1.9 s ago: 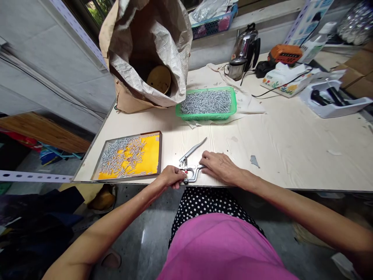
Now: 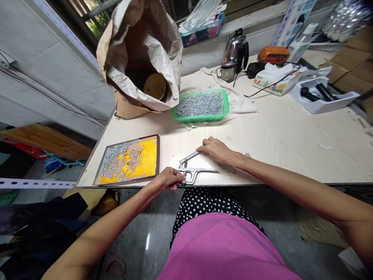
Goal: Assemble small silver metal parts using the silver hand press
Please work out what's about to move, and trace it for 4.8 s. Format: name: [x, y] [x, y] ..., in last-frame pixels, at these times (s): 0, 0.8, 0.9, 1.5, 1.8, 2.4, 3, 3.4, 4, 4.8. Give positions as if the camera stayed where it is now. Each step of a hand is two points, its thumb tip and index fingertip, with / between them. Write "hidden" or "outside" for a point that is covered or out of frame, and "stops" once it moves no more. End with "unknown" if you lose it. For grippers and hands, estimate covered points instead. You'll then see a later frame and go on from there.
silver hand press: [192, 168] [192, 169] [192, 169] [198, 168] [200, 166] [196, 160] [185, 163] [183, 162] [183, 166] [181, 165]
small silver metal pin: [184, 177] [185, 178] [185, 178] hidden hidden hidden hidden hidden [167, 105] hidden
left hand: [191, 178]/[181, 182] [190, 178]/[181, 182] [190, 178]/[180, 183] [201, 174]/[201, 158] [203, 171]/[202, 158] [198, 160]/[195, 157] [215, 183]/[210, 166] [212, 184]/[208, 169] [210, 181]/[209, 165] [213, 179]/[210, 164]
right hand: [202, 151]/[199, 153] [204, 173]/[201, 155] [204, 174]/[201, 156] [206, 174]/[201, 157] [206, 171]/[204, 159] [201, 158]/[201, 154] [194, 146]/[195, 145] [178, 173]/[178, 173] [166, 115]/[163, 115] [182, 110]/[185, 101]

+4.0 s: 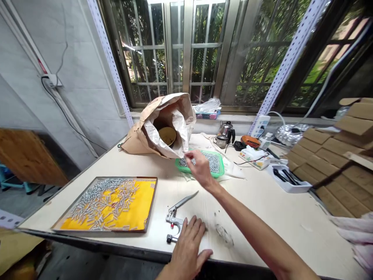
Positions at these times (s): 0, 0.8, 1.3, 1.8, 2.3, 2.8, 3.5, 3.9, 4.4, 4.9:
small silver metal pin: hidden hidden hidden hidden hidden [161, 197] [173, 228] [172, 231] stops
left hand: [208, 250]/[208, 225] [211, 248]/[209, 224] [147, 199]/[151, 197] [150, 185]/[149, 188] [146, 190]/[148, 192] [159, 200]/[160, 201] [176, 228]/[170, 232] [178, 234]/[170, 238] [178, 235]/[170, 238] [173, 232]/[167, 241]
right hand: [183, 163]/[178, 162] [188, 160]/[191, 153] [192, 165]/[194, 156] [200, 235]/[195, 227] [199, 233]/[194, 225] [197, 229]/[191, 216] [194, 225]/[189, 217] [192, 230]/[190, 214] [193, 231]/[188, 201] [195, 227]/[195, 213]

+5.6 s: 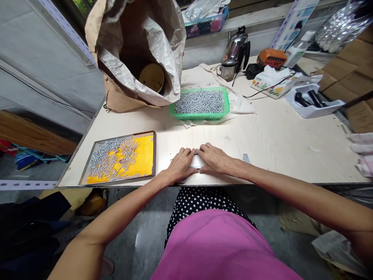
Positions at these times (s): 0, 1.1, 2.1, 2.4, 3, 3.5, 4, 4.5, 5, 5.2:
silver hand press: [194, 164] [184, 164] [178, 170] [178, 170] [180, 165] stops
small silver metal pin: hidden hidden hidden hidden [159, 165] [173, 177] stops
left hand: [196, 169]/[195, 154] [178, 155]/[177, 145] [130, 159]/[134, 160] [131, 158]/[134, 160] [156, 165]/[156, 167] [177, 175]/[170, 180] stops
right hand: [201, 170]/[198, 154] [201, 164]/[195, 151] [170, 143]/[169, 144] [189, 114]/[186, 106] [196, 166]/[192, 169] stops

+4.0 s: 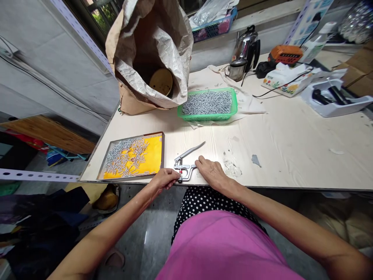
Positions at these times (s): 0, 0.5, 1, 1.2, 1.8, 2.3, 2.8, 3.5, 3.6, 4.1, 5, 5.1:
silver hand press: [188, 166] [188, 166] [189, 166] [189, 166] [188, 166] [187, 166] [189, 167] [189, 166] [189, 166] [190, 167] [200, 166] [202, 166]
left hand: [184, 174]/[177, 178] [182, 175]/[176, 179] [182, 176]/[178, 180] [184, 176]/[178, 180] [187, 176]/[177, 180] [185, 177]/[178, 180] [187, 176]/[178, 181] [189, 176]/[179, 180] [189, 176]/[179, 180] [190, 176]/[180, 180] [201, 172]/[202, 158] [202, 172]/[202, 157]
right hand: [202, 166]/[198, 167] [202, 166]/[198, 167] [203, 167]/[198, 167] [203, 167]/[198, 167] [191, 160]/[188, 160] [182, 174]/[181, 175] [193, 161]/[187, 160] [200, 141]/[202, 144] [201, 143]/[202, 144] [204, 171]/[198, 149] [206, 174]/[205, 160] [207, 172]/[206, 159]

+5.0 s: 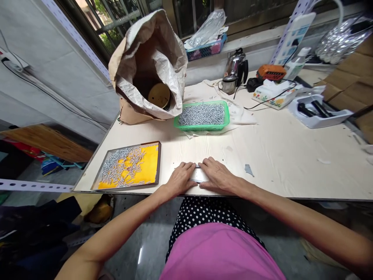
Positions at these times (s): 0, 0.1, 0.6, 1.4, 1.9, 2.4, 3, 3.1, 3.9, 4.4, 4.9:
silver hand press: [196, 176] [198, 176] [198, 170] [184, 173] [189, 172] [188, 175] [188, 171] stops
small silver metal pin: hidden hidden hidden hidden hidden hidden [172, 172] [176, 174] [180, 177] stops
left hand: [196, 182]/[197, 167] [197, 182]/[198, 167] [198, 174]/[195, 168] [214, 192]/[210, 174] [215, 194]/[212, 174] [140, 166]/[142, 169] [168, 173]/[169, 174] [174, 176]/[175, 177] [184, 177]/[177, 180] stops
right hand: [201, 184]/[200, 170] [202, 182]/[201, 169] [202, 172]/[203, 169] [184, 170]/[182, 171] [173, 173]/[172, 176] [194, 130]/[192, 127] [199, 174]/[198, 174] [199, 174]/[200, 174] [201, 171]/[200, 173] [199, 173]/[198, 166] [200, 175]/[196, 153]

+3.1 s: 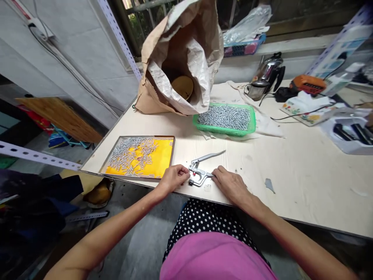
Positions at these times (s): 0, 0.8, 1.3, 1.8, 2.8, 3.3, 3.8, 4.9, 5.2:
silver hand press: [202, 172] [203, 171] [204, 171] [203, 172] [213, 172] [215, 171] [207, 168] [196, 175] [196, 175]
small silver metal pin: [190, 173] [194, 177] [194, 178] [193, 179] hidden hidden hidden [188, 156] hidden
left hand: [188, 175]/[189, 175] [197, 177]/[190, 180] [200, 179]/[192, 180] [198, 180]/[191, 181] [211, 179]/[213, 162] [216, 176]/[212, 172] [218, 181]/[217, 167] [150, 164]/[152, 166] [151, 164]/[152, 165]
right hand: [214, 177]/[214, 177] [217, 175]/[214, 176] [214, 177]/[214, 169] [214, 179]/[213, 155] [220, 182]/[218, 165] [220, 175]/[222, 175] [221, 174]/[220, 161] [191, 158]/[188, 158] [218, 116]/[221, 109]

